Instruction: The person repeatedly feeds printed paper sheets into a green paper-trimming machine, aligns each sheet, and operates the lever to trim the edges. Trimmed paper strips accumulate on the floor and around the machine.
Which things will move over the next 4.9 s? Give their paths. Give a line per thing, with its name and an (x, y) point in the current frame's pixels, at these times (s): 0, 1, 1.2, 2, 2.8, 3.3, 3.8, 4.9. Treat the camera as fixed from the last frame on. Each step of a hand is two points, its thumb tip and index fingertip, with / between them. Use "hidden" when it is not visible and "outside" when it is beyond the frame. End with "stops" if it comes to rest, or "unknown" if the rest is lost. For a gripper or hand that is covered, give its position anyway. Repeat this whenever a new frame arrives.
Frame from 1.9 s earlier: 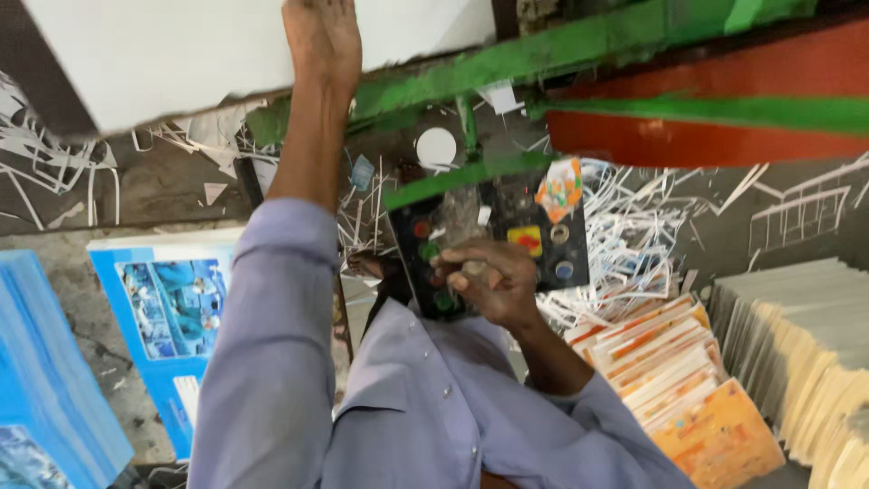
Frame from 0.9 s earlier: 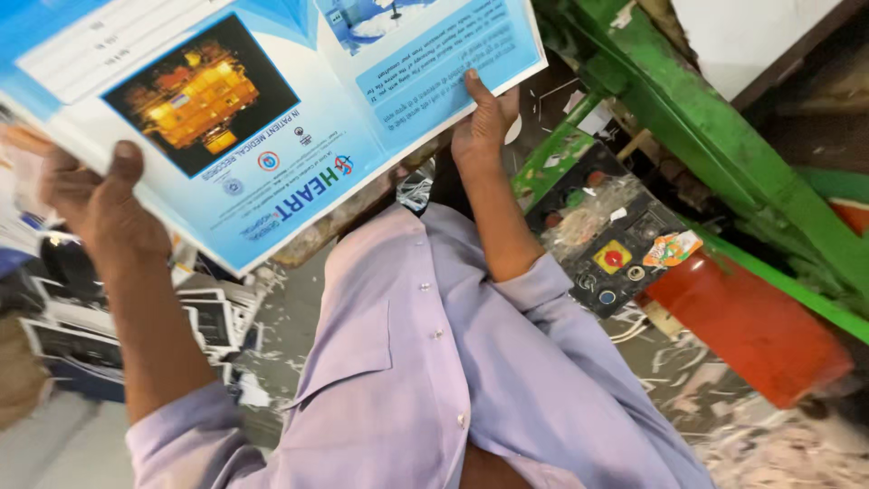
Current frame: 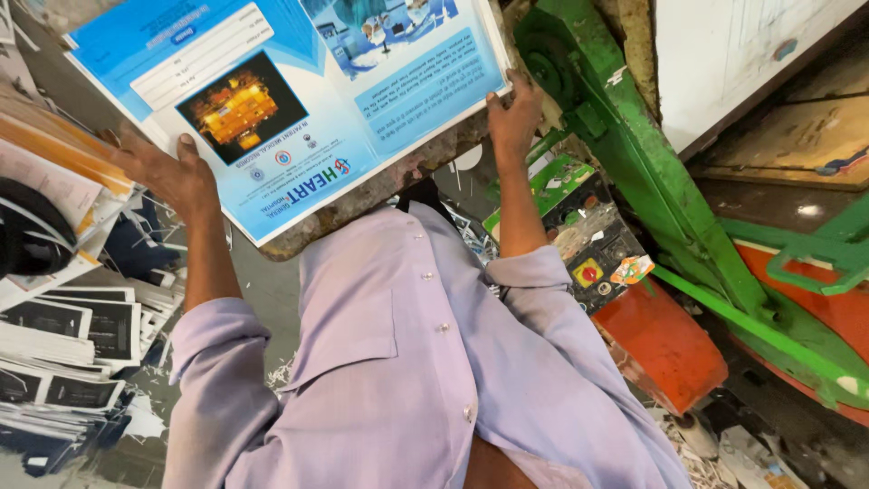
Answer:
blue printed hospital folder sheet: (292, 75) (352, 73) (352, 74) (316, 69) (305, 73) (298, 75) (297, 81) (329, 56)
left hand: (178, 138)/(123, 118) (147, 114)/(124, 101) (146, 117)/(140, 108) (148, 106)/(144, 107) unknown
right hand: (487, 88)/(509, 55) (486, 122)/(523, 70) (451, 146)/(485, 98) (507, 173)/(551, 131) (452, 168)/(464, 118) (352, 237)/(300, 154) (353, 200)/(318, 157) (486, 228)/(499, 200)

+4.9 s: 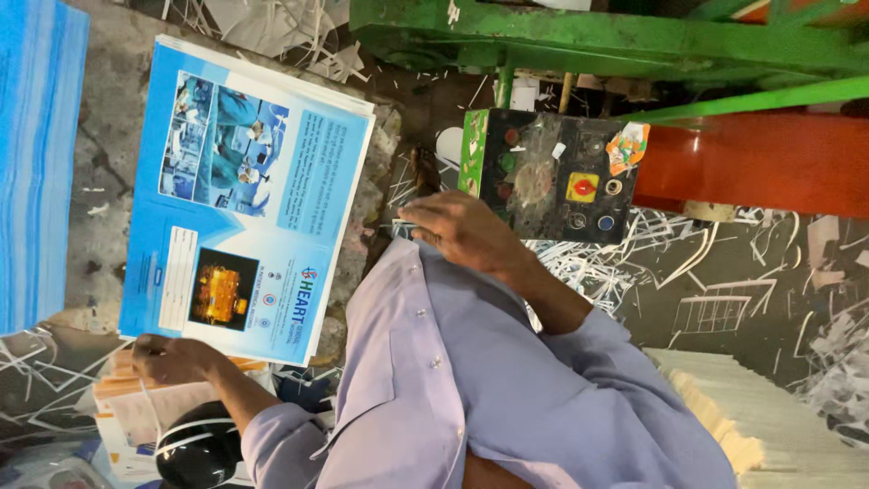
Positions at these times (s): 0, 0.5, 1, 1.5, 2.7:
left hand: (131, 332)/(142, 335) (267, 186)/(265, 181) (276, 178)/(271, 169) (280, 174)/(273, 170) (257, 280)/(229, 280)
right hand: (411, 241)/(400, 213) (462, 227)/(460, 208) (489, 214)/(488, 200) (473, 216)/(470, 200) (400, 178)/(389, 163)

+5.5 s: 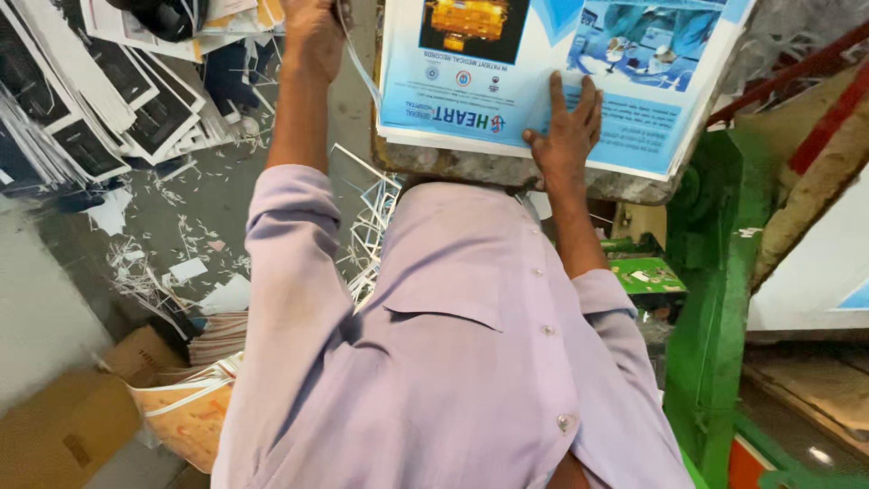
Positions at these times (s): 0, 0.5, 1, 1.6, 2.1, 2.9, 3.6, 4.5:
blue printed hospital folder sheet: (550, 54) (550, 54) (535, 54) (513, 55) (532, 23) (710, 76) (771, 211) (608, 257)
right hand: (523, 131)/(557, 66) (525, 134)/(562, 68) (524, 131)/(560, 65) (736, 136)/(786, 90) (652, 103)/(652, 91) (667, 80)/(698, 73) (726, 295)/(774, 290) (649, 295)/(660, 288)

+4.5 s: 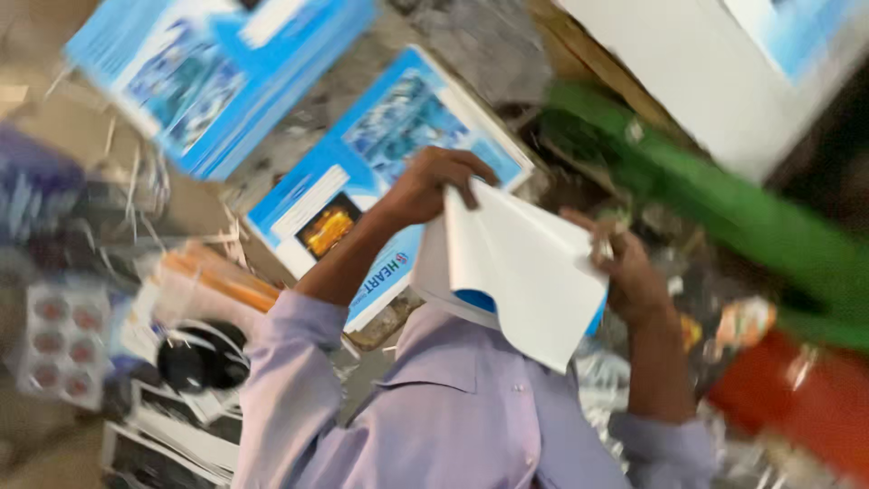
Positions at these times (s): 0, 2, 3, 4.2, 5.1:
right hand: (584, 250)/(593, 235) (715, 406)/(728, 373) (512, 279)/(503, 252) (509, 274)/(499, 250) (652, 264)/(656, 251)

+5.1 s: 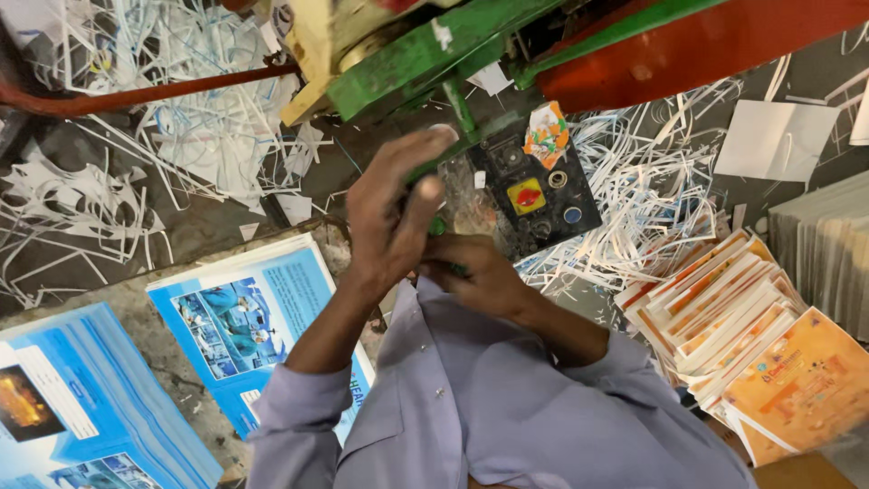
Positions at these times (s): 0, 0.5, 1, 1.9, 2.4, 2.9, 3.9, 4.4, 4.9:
blue printed hospital folder sheet: hidden hidden (200, 67) (294, 382) (284, 364) (271, 368) (245, 309) stops
blue printed hospital folder sheet: hidden hidden hidden hidden outside hidden hidden hidden (225, 17)
right hand: (421, 270)/(412, 260) (467, 196)/(461, 184) (443, 114)/(426, 96) (305, 262)/(276, 223) (301, 248)/(279, 216) (294, 264)/(266, 218) (475, 219)/(469, 201) (522, 133)/(521, 118) (458, 93)/(450, 67)

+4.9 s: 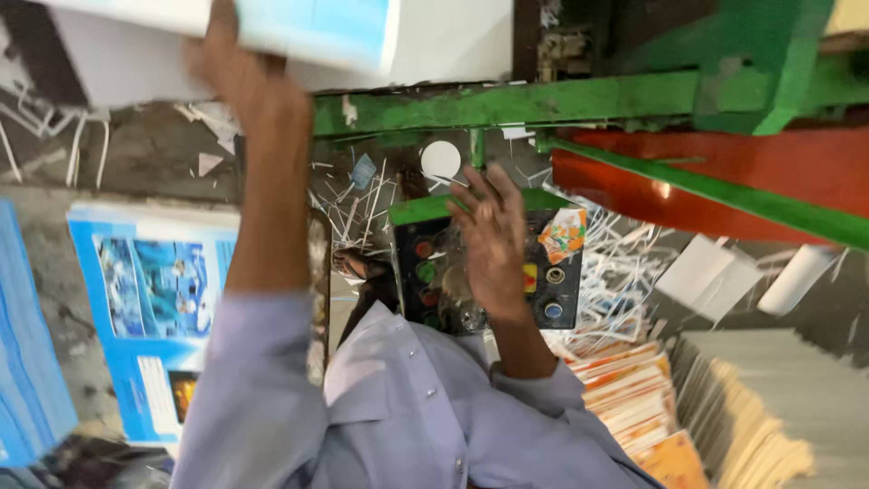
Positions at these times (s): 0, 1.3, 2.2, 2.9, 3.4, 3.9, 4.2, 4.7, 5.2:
blue printed hospital folder sheet: (278, 24) (175, 364) (173, 337) (173, 337) (173, 337) (173, 337) (173, 337) hidden hidden
blue printed hospital folder sheet: hidden (333, 9) hidden hidden hidden outside (166, 256) (176, 369) (172, 353)
left hand: (198, 45)/(178, 33) (199, 434)/(188, 439) (184, 302)/(149, 297) (540, 241)/(557, 225) unknown
right hand: (486, 209)/(487, 170) (258, 253)/(241, 214) (300, 345)/(291, 316) (462, 308)/(466, 293) (499, 264)/(505, 249) (470, 212)/(477, 180) (364, 185)/(359, 177) (256, 262)/(258, 201) (267, 241)/(257, 196)

